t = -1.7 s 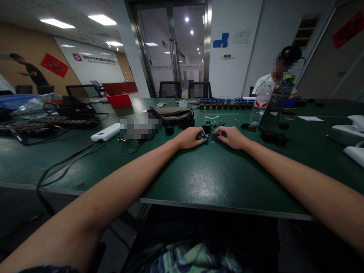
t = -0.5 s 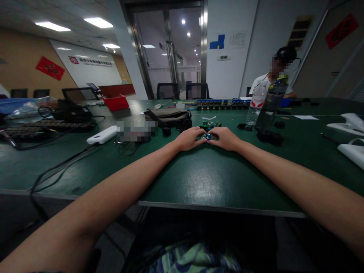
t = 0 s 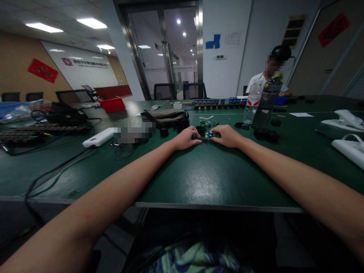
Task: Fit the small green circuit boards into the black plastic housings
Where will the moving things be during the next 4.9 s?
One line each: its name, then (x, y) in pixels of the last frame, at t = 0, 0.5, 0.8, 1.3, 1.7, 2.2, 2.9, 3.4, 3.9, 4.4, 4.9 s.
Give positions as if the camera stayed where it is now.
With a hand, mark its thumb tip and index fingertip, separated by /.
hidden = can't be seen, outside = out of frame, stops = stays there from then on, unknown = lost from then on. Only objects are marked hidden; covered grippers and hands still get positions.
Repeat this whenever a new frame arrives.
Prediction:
left hand: (202, 143)/(200, 140) (196, 139)/(194, 138) (196, 137)/(192, 141) (195, 135)/(192, 142) (195, 136)/(193, 140) (196, 138)/(192, 138) (195, 138)/(190, 138) (199, 143)/(196, 138) (201, 140)/(200, 135) (197, 136)/(192, 141) (199, 137)/(196, 125)

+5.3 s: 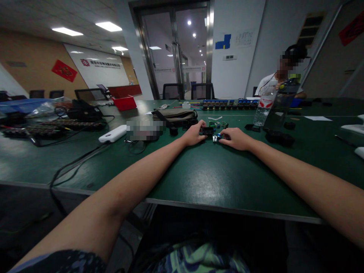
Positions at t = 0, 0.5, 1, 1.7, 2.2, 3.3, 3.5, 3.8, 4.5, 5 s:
right hand: (219, 142)/(219, 139) (218, 142)/(219, 139) (219, 139)/(218, 140) (220, 137)/(222, 139) (222, 135)/(225, 139) (221, 135)/(225, 140) stops

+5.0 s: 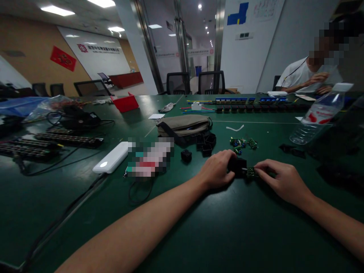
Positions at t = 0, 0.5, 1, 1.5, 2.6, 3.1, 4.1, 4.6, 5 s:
small green circuit board: (250, 173) (252, 173) (251, 173) (250, 174) (250, 180) stops
black plastic housing: (238, 166) (239, 167) (239, 167) (236, 167) (233, 158) stops
left hand: (233, 172)/(236, 160) (234, 173)/(238, 160) (233, 173)/(238, 160) (231, 172)/(235, 162) (243, 184)/(245, 185) (240, 183)/(243, 182) (246, 187)/(246, 180) stops
right hand: (257, 170)/(254, 171) (256, 172)/(255, 174) (256, 172)/(256, 175) (257, 170)/(262, 175) (260, 189)/(260, 185) (254, 187)/(254, 178) (255, 189)/(258, 185) stops

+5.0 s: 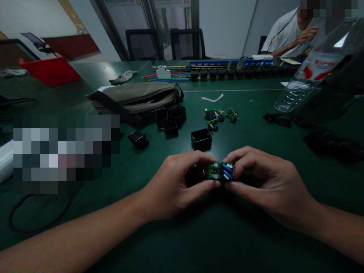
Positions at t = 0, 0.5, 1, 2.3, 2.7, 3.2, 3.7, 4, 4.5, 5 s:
small green circuit board: (221, 171) (221, 171) (221, 167) (219, 166) (219, 165) (231, 152) (240, 151) (240, 148) (237, 148) (236, 148)
left hand: (217, 185)/(220, 169) (222, 184)/(222, 167) (219, 181)/(221, 163) (218, 179)/(217, 163) (219, 179)/(218, 162) (201, 155)/(202, 137) (198, 155)/(198, 137) (193, 153)/(198, 139) stops
right hand: (229, 185)/(235, 182) (231, 182)/(236, 182) (229, 178)/(235, 179) (229, 178)/(229, 178) (230, 178)/(230, 175) (241, 154)/(239, 154) (244, 145)/(243, 147) (246, 142)/(245, 144) (244, 144)/(245, 145) (241, 149)/(243, 147)

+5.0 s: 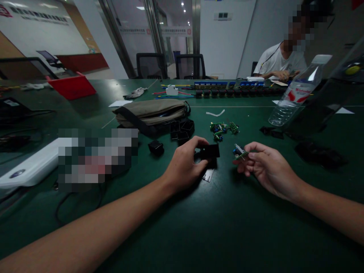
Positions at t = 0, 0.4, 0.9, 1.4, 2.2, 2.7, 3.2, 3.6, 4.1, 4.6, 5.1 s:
small green circuit board: (241, 154) (243, 153) (235, 153) (220, 156) (219, 164) (215, 169) (214, 168) (220, 153) (220, 156) (218, 155) (217, 157)
black plastic housing: (209, 152) (212, 153) (210, 155) (206, 161) (204, 171) (205, 175) (207, 173) (202, 162) (193, 154) (193, 150) (193, 150)
left hand: (207, 160)/(209, 147) (208, 161)/(211, 148) (208, 162)/(208, 149) (206, 167)/(206, 154) (211, 182)/(210, 165) (213, 184)/(210, 166) (211, 182)/(210, 166) (206, 165)/(202, 150) (193, 156)/(192, 143) (212, 170)/(210, 166) (208, 183)/(212, 171)
right hand: (245, 155)/(246, 153) (248, 154)/(247, 153) (241, 151)/(238, 152) (222, 152)/(219, 157) (225, 160)/(226, 165) (220, 165)/(222, 168) (220, 164)/(222, 166) (224, 151)/(226, 156) (224, 150)/(229, 154) (221, 156)/(225, 157) (222, 159)/(221, 153)

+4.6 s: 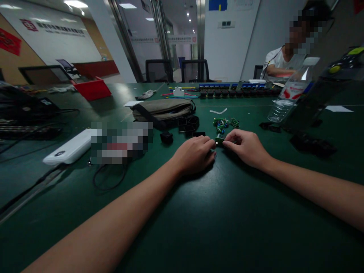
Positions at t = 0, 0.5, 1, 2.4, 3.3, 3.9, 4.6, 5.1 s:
thin flat metal blade: (212, 153) (210, 158) (208, 156) (218, 145) (217, 147) (225, 140) (230, 139) hidden
left hand: (214, 154)/(212, 152) (211, 164)/(214, 155) (211, 162)/(214, 151) (211, 143)/(212, 155) (216, 152)/(215, 159) (210, 147)/(206, 147) (199, 149)/(202, 137) (197, 149)/(201, 137)
right hand: (222, 142)/(225, 144) (222, 145)/(222, 140) (222, 147)/(222, 143) (220, 155)/(219, 140) (219, 159)/(217, 141) (224, 148)/(224, 134) (226, 143)/(228, 137) (224, 148)/(218, 136)

